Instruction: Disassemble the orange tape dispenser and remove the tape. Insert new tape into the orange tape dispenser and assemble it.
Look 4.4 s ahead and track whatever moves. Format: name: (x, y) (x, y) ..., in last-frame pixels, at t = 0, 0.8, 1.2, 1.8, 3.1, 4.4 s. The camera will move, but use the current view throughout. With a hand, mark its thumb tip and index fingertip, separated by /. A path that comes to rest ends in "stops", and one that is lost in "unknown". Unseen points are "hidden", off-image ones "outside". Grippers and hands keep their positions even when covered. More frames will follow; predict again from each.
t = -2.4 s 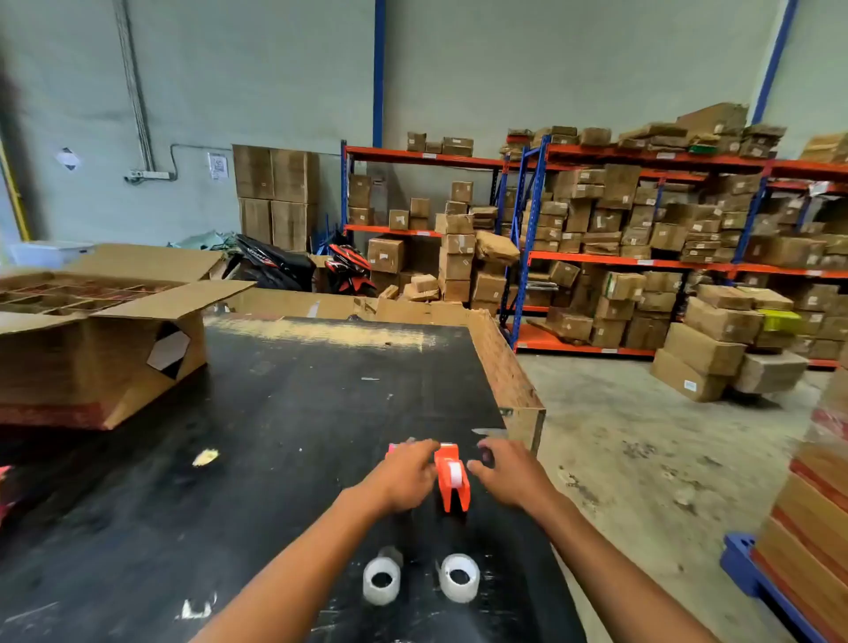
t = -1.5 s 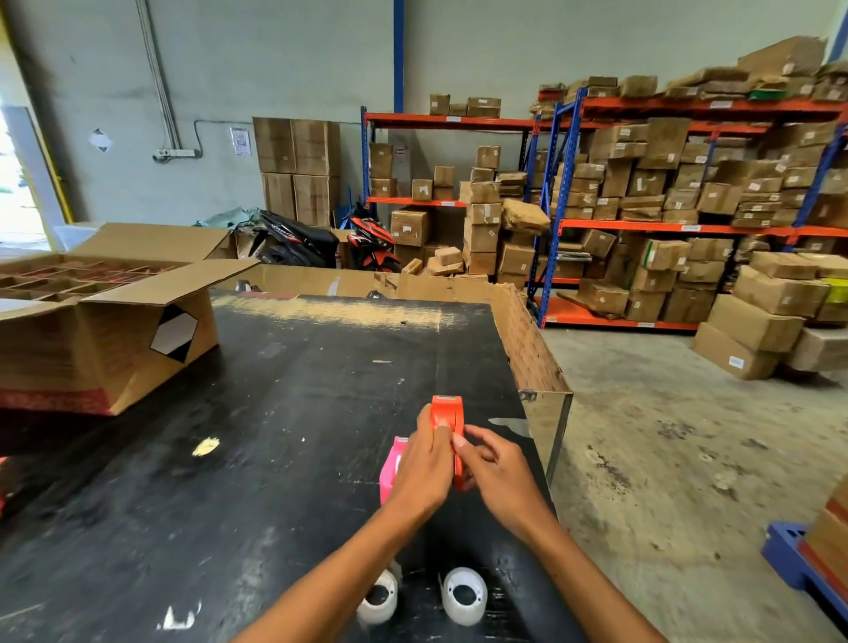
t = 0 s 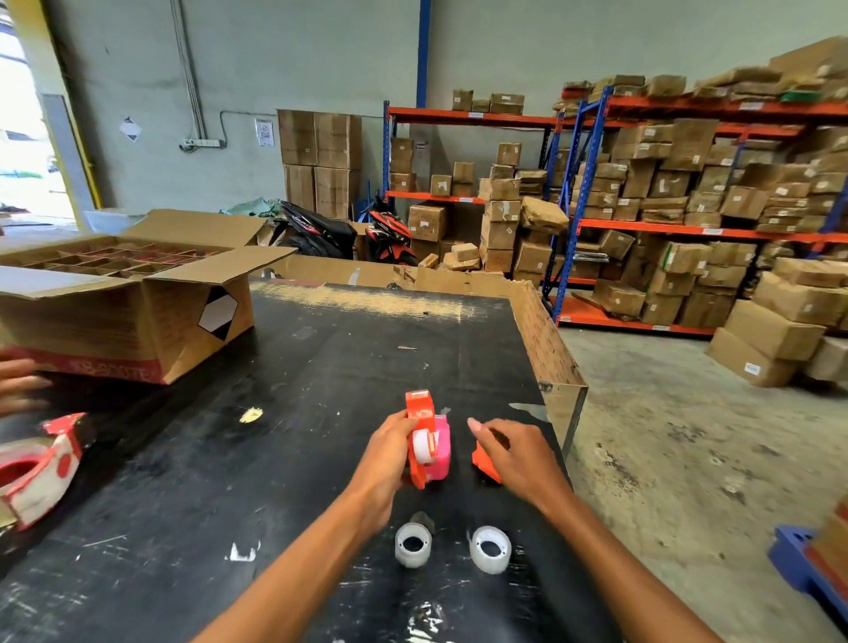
orange tape dispenser body: (420, 437) (455, 539) (427, 504) (456, 471) (447, 456) (454, 476)
orange dispenser side cover: (486, 463) (489, 453) (489, 453) (489, 453) (478, 458) (471, 483)
white tape core: (423, 447) (564, 608) stops
clear tape roll: (490, 549) (490, 549) (488, 520) (463, 475) (451, 465) (455, 482)
left hand: (422, 419)/(440, 417) (457, 517)/(470, 519) (432, 489)/(433, 487) (456, 455)/(472, 463) (440, 448)/(457, 461) (450, 452)/(465, 467)
right hand: (472, 422)/(479, 449) (535, 582)/(561, 549) (476, 541)/(482, 510) (463, 500)/(458, 458) (479, 468)/(469, 438) (476, 467)/(466, 441)

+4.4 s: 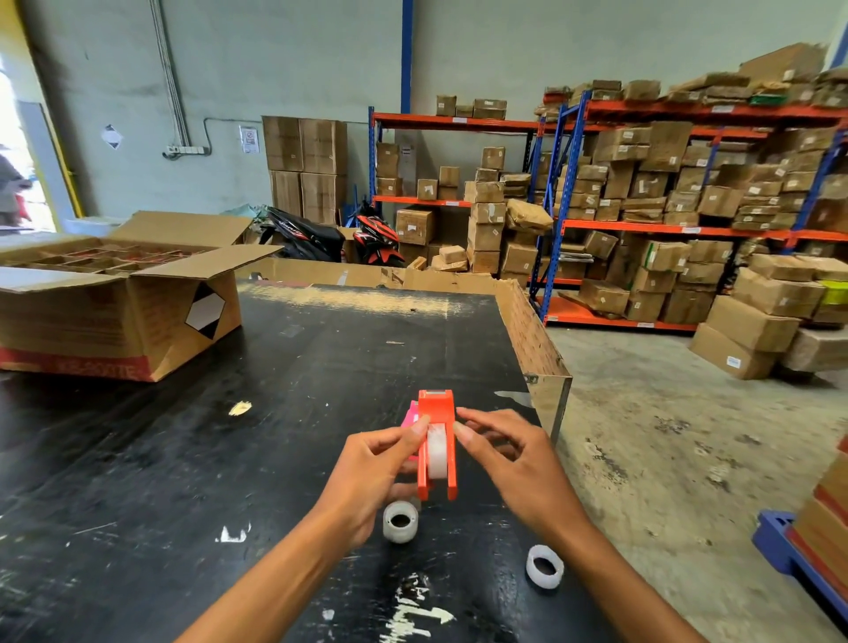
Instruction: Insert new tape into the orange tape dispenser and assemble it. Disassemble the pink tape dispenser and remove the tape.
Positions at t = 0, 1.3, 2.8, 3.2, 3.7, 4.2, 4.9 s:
orange tape dispenser body: (435, 444) (461, 441) (465, 427) stops
orange dispenser side cover: (450, 447) (477, 445) stops
white tape core: hidden hidden (420, 415) (412, 423) (419, 404) (435, 411) (465, 543)
clear tape roll: (436, 451) (462, 457) hidden hidden hidden hidden (476, 431)
small clear plastic spindle: hidden hidden hidden hidden hidden (431, 410) (423, 467)
left hand: (431, 422)/(446, 438) (469, 440)/(467, 415) (422, 412)/(417, 388) (416, 445)/(401, 437) (412, 451)/(401, 434) (431, 403)/(439, 423) (428, 458)/(435, 451)
right hand: (455, 431)/(446, 410) (463, 378)/(463, 390) (444, 398)/(440, 390) (422, 431)/(414, 425) (415, 417)/(414, 395) (428, 418)/(439, 400) (460, 559)/(453, 533)

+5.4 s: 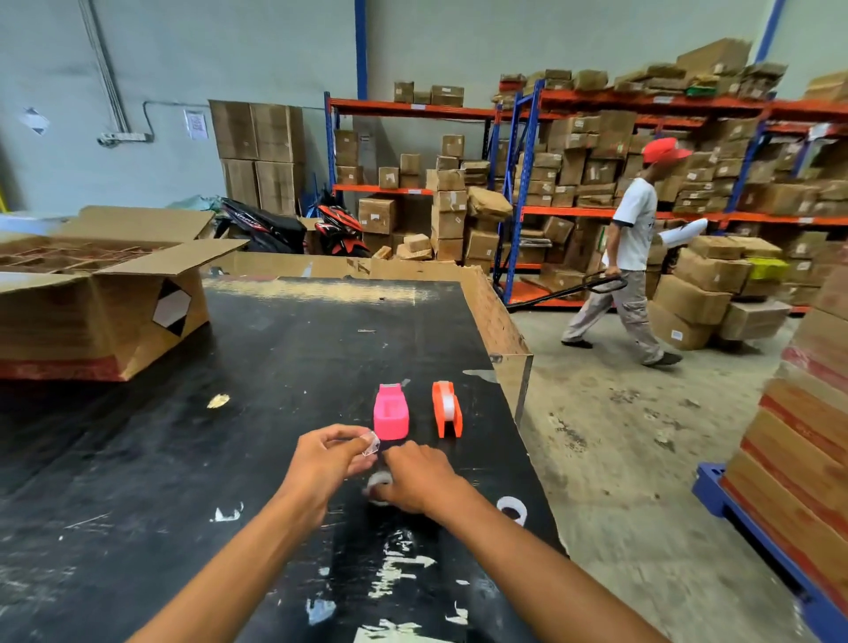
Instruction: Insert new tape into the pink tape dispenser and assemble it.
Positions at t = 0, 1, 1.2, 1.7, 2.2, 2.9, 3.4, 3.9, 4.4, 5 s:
clear tape roll: (379, 487) (400, 471) (395, 464) (392, 440) (427, 422) (399, 406) (392, 390) (390, 400) stops
small clear plastic spindle: (370, 444) (390, 470) hidden hidden hidden hidden hidden hidden hidden hidden
left hand: (372, 438)/(377, 436) (387, 466)/(401, 458) (384, 456)/(406, 455) (369, 436)/(408, 439) (422, 411)/(431, 420) (386, 399)/(396, 401) (377, 401)/(384, 397) stops
right hand: (371, 486)/(390, 464) (398, 478)/(413, 425) (393, 473)/(410, 438) (397, 454)/(396, 438) (425, 439)/(440, 406) (396, 411)/(393, 400) (394, 392)/(393, 384) (387, 410)/(390, 393) (383, 409)/(392, 404) (379, 396)/(382, 392)

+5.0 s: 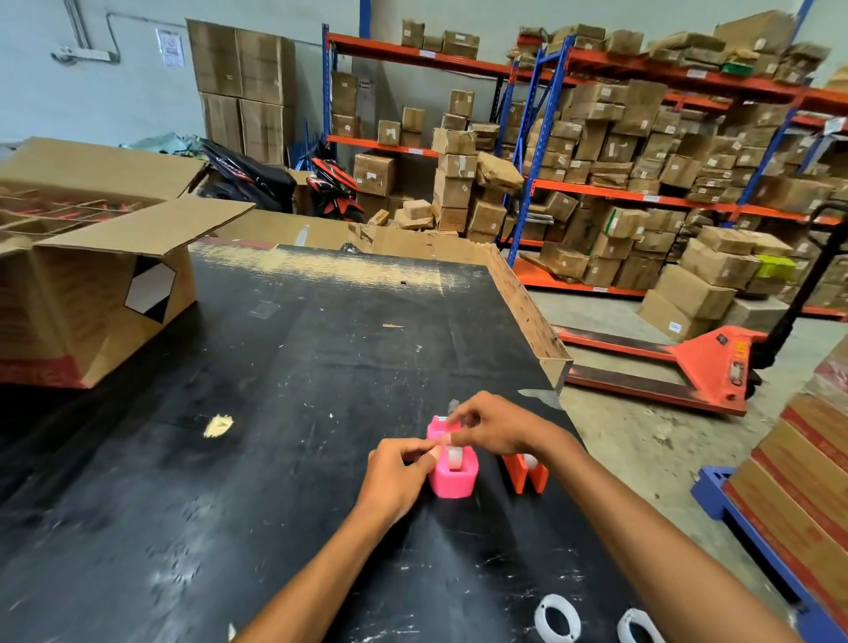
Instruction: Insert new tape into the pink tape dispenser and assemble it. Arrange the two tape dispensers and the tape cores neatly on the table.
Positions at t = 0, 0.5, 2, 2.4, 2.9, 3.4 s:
white tape core: (640, 628) (640, 628) (640, 628) (640, 628) (632, 622) (458, 560)
white tape core: (558, 619) (558, 619) (558, 619) (558, 619) (553, 605) (362, 560)
left hand: (440, 447)/(444, 438) (440, 450)/(441, 442) (437, 449)/(446, 430) (437, 435)/(430, 400) (605, 642)/(579, 570) (380, 578)/(381, 553)
right hand: (441, 440)/(439, 430) (447, 452)/(442, 436) (444, 415)/(445, 419) (499, 402)/(494, 401) (628, 642)/(612, 596) (449, 588)/(444, 542)

